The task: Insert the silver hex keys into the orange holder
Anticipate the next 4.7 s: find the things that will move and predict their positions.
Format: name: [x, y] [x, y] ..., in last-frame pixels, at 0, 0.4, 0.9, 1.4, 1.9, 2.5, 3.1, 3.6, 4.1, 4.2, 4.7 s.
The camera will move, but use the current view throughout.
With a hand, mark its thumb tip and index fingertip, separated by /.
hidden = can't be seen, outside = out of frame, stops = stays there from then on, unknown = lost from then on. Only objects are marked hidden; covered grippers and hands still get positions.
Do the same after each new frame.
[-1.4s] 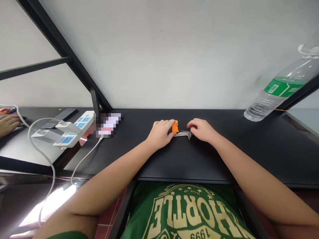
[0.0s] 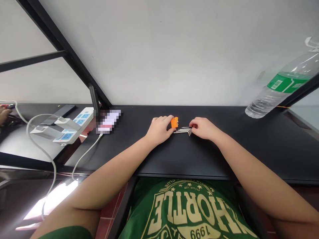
orange hex key holder: [174, 123] [174, 124] [181, 129] [180, 129] [177, 127] [174, 124] [174, 124] [173, 124] [173, 124] [173, 124] [175, 128]
large silver hex key: [182, 132] [182, 132] [182, 132] [182, 132] [182, 132] [182, 132] [182, 132] [182, 129] [184, 125] [183, 125] [181, 135]
left hand: [174, 128]/[175, 120] [174, 129]/[175, 120] [180, 134]/[182, 125] [179, 133]/[182, 124] [176, 131]/[178, 120] [175, 129]/[174, 120] [173, 129]/[174, 119] [173, 129]/[173, 119] [173, 129]/[172, 119] [173, 130]/[172, 120] [175, 130]/[177, 125]
right hand: [194, 129]/[191, 129] [188, 132]/[187, 131] [183, 127]/[183, 124] [182, 126]/[182, 124] [195, 124]/[191, 122] [194, 128]/[190, 130] [187, 134]/[186, 135] [190, 130]/[189, 132] [193, 124]/[191, 128] [193, 124]/[190, 128] [179, 132]/[181, 130]

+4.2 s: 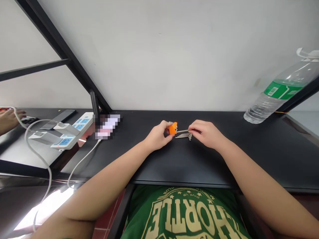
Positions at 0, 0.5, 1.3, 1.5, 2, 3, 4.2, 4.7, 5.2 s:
large silver hex key: [182, 131] [180, 141] [178, 130] [178, 132] hidden hidden hidden hidden hidden
long silver hex key: [182, 137] [182, 138] [182, 139] [181, 140] [181, 130] [179, 136] [177, 137] [178, 130] [178, 132]
left hand: [173, 135]/[172, 126] [174, 136]/[177, 130] [171, 131]/[174, 120] [171, 131]/[173, 124] [171, 130]/[169, 131] [176, 135]/[176, 135] [174, 137]/[177, 128] [171, 129]/[174, 119] [172, 132]/[172, 127]
right hand: [192, 130]/[190, 134] [178, 138]/[180, 136] [190, 139]/[189, 141] [189, 141]/[190, 142] [188, 131]/[189, 134] [179, 134]/[178, 134] [176, 140]/[177, 135] [177, 134]/[179, 131] [175, 135]/[179, 134]

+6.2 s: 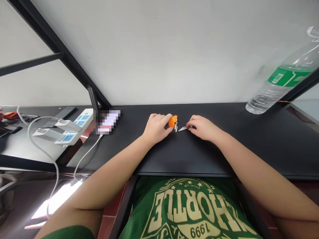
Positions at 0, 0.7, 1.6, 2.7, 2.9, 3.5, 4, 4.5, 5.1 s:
orange hex key holder: [171, 123] [172, 123] [175, 127] [171, 126] [171, 127] [173, 128] [172, 129] [171, 127] [168, 124]
left hand: [170, 125]/[172, 119] [170, 125]/[173, 118] [173, 128]/[176, 122] [170, 125]/[170, 127] [171, 126]/[171, 127] [174, 127]/[172, 129] [175, 128]/[172, 129] [173, 126]/[174, 126] [169, 124]/[171, 125]
right hand: [191, 128]/[187, 129] [190, 130]/[190, 132] [184, 128]/[184, 130] [189, 132]/[188, 132] [186, 133]/[185, 133] [184, 132]/[185, 134] [174, 133]/[179, 129] [185, 126]/[184, 125] [191, 129]/[192, 131]

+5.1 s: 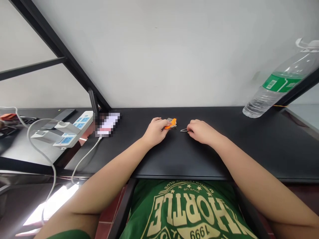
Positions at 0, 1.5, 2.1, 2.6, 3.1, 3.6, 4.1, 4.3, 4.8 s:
orange hex key holder: [168, 127] [172, 131] [172, 130] [171, 129] [172, 130] [172, 130] [173, 133] [172, 133] [171, 129]
small silver hex key: hidden hidden hidden [183, 128] [182, 130] [177, 131] hidden hidden hidden
left hand: [168, 127]/[170, 128] [172, 130]/[174, 131] [172, 129]/[173, 130] [172, 129]/[172, 130] [171, 129]/[172, 131] [171, 130]/[172, 132] [170, 133]/[172, 136] [170, 132]/[172, 135] [170, 130]/[172, 130]
right hand: [190, 132]/[191, 134] [175, 132]/[177, 132] [185, 130]/[182, 131] [191, 131]/[190, 134] [190, 141]/[190, 141] [184, 134]/[183, 137] [174, 134]/[176, 137] [176, 135]/[177, 137] [190, 133]/[190, 134]

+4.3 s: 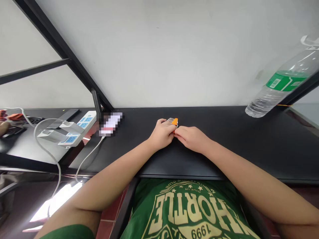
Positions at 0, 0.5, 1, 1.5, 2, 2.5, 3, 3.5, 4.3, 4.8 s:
orange hex key holder: [174, 133] [172, 129] [173, 131] [174, 132] [176, 132] [177, 134] [175, 132] [176, 134] [191, 126] [198, 120]
bunch of silver hex keys: [170, 120] [170, 120] [170, 120] [170, 120] [170, 120] [170, 120] [170, 120] [170, 120] [172, 122] [172, 128]
left hand: [171, 132]/[174, 135] [171, 130]/[173, 130] [171, 131]/[173, 133] [172, 132]/[174, 135] [174, 132]/[176, 135] [174, 133]/[176, 136] [178, 135]/[177, 136] [180, 137]/[181, 138] [174, 128]/[176, 122] [173, 130]/[174, 128]
right hand: [177, 135]/[179, 137] [192, 133]/[191, 134] [188, 138]/[188, 139] [186, 138]/[184, 139] [188, 137]/[189, 141] [186, 135]/[187, 139] [182, 131]/[185, 132] [175, 132]/[180, 132] [192, 126]/[193, 129] [199, 117]/[200, 116]

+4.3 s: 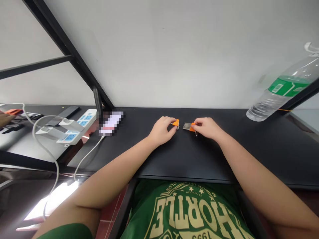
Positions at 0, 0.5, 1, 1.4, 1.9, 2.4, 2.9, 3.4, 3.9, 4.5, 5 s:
orange hex key holder: [192, 127] [199, 121] stops
orange hex key holder: [176, 123] [176, 128] [174, 130] [175, 127] [181, 129] [179, 130] [176, 133] [170, 130] stops
bunch of silver hex keys: [173, 123] [174, 128] [172, 130] [173, 127] [177, 130] [176, 132] [181, 131] [184, 130] stops
left hand: [176, 128]/[178, 122] [174, 131]/[175, 128] [178, 134]/[174, 128] [177, 130]/[177, 126] [182, 133]/[182, 124] [179, 133]/[179, 131] [177, 136]/[174, 134] [171, 133]/[169, 130] stops
right hand: [193, 127]/[194, 130] [200, 118]/[201, 118] [179, 133]/[178, 130] [179, 129]/[177, 131] [182, 124]/[183, 130] [182, 127]/[182, 132] [185, 128]/[186, 130] [188, 125]/[192, 129] [195, 133]/[197, 134] [197, 142]/[197, 141] [192, 141]/[192, 140]

